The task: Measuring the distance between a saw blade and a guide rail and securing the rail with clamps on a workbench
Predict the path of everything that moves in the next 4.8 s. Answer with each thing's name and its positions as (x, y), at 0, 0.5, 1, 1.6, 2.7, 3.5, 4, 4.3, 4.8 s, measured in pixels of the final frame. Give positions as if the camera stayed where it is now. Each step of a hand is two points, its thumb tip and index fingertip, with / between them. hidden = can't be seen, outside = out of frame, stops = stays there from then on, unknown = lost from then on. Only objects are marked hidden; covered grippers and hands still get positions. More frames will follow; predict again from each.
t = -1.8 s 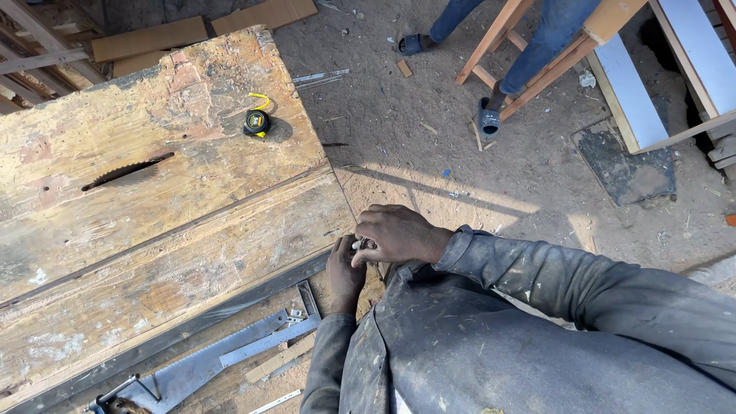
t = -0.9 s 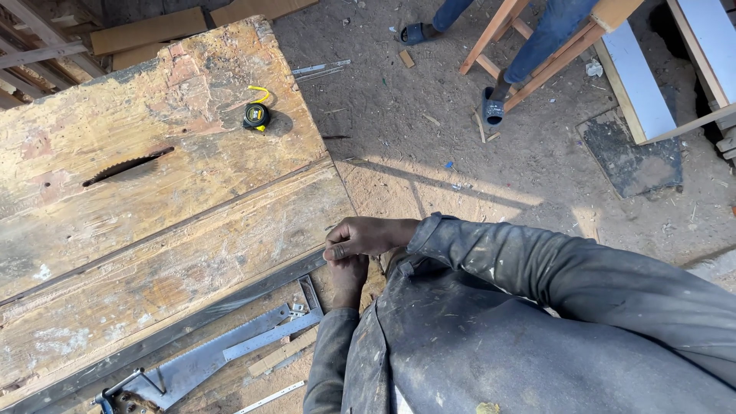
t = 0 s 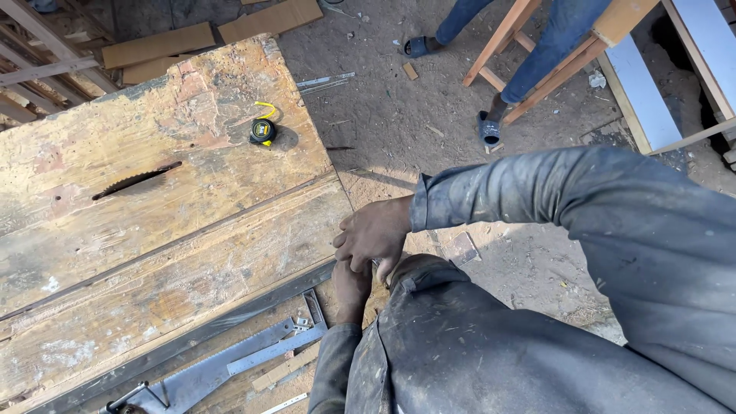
steel C-clamp with dark frame: (370, 262) (365, 255) (379, 259) hidden (370, 256) (365, 249) (375, 239) (377, 235) (370, 240)
left hand: (367, 258)/(360, 258) (370, 256)/(363, 247) (373, 261)/(368, 247) (372, 259)/(367, 253) (372, 257)/(364, 243) outside/(338, 405) outside outside outside
right hand: (380, 282)/(365, 262) (381, 274)/(372, 256) (357, 262)/(359, 255) (329, 247)/(368, 260) (388, 277)/(370, 257) (353, 266)/(366, 251) (363, 237)/(367, 239) (369, 218)/(383, 227) (369, 222)/(392, 217)

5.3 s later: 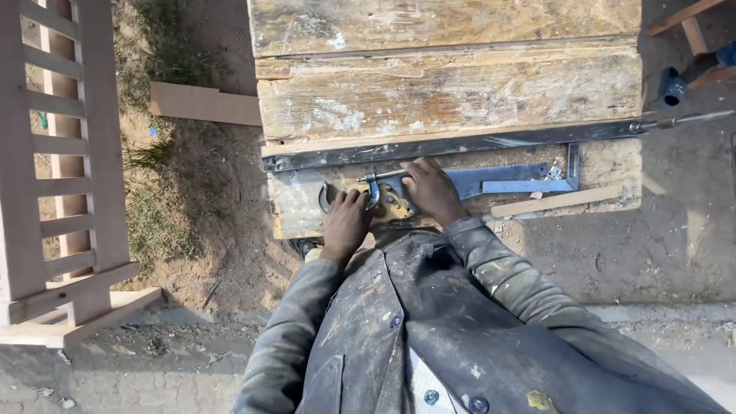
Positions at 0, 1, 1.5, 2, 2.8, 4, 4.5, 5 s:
blue and silver C-clamp: (359, 193) (254, 211) (250, 202) (275, 184) (272, 181) (288, 183) stops
hand saw with wooden handle: (451, 186) (429, 192) stops
left hand: (373, 214)/(368, 201) (248, 198)/(270, 205) (219, 181)/(228, 188) (286, 186)/(287, 191) (295, 197)/(288, 191) (310, 206)/(303, 196) (320, 212)/(316, 205) (320, 203)/(314, 197)
right hand: (403, 182)/(403, 170) (318, 218)/(311, 215) (280, 199)/(275, 189) (250, 188)/(247, 173) (279, 159)/(266, 142) (259, 183)/(273, 191) (241, 173)/(245, 173) (259, 188)/(250, 188)

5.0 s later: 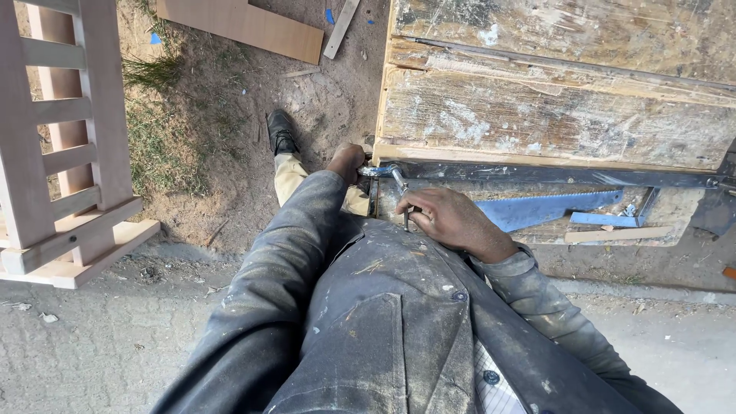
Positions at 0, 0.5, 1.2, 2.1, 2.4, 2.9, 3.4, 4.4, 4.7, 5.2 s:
blue and silver C-clamp: (383, 171) (378, 174) (383, 172) (377, 168) (378, 172) (363, 168) (372, 169) (364, 168) (432, 186) (430, 184)
left hand: (373, 175)/(365, 165) (366, 168)/(360, 164) (366, 167)/(362, 167) (361, 177)/(355, 164) (366, 176)/(359, 166) (358, 170)/(349, 164) (359, 172)/(351, 163) (324, 153)/(321, 152) (295, 178)/(290, 174) (449, 203)/(439, 168)
right hand: (409, 214)/(399, 212) (373, 195)/(392, 187) (440, 172)/(441, 173) (395, 145)/(391, 141) (436, 183)/(435, 190) (361, 208)/(373, 193) (421, 151)/(417, 150) (457, 204)/(452, 184) (471, 203)/(463, 184) (515, 210)/(503, 197)

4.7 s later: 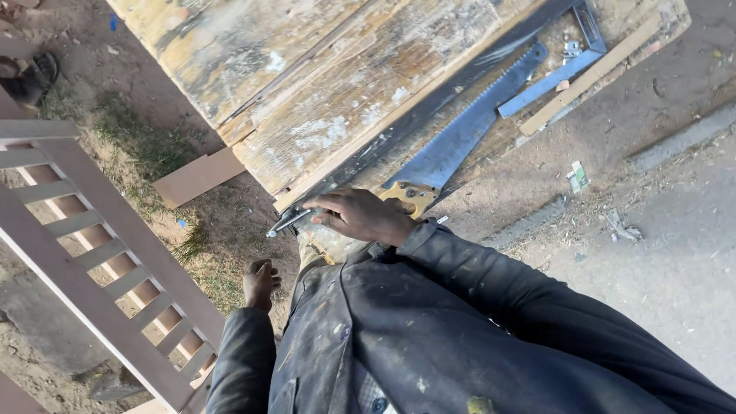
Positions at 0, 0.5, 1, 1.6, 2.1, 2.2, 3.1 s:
left hand: (269, 263)/(268, 261) (321, 220)/(287, 204) (271, 207)/(266, 199) (463, 237)/(433, 234) (547, 190)/(518, 189) (558, 194)/(531, 191) (710, 191)/(682, 201)
right hand: (311, 217)/(305, 204) (379, 181)/(371, 175) (501, 140)/(491, 134) outside outside outside outside

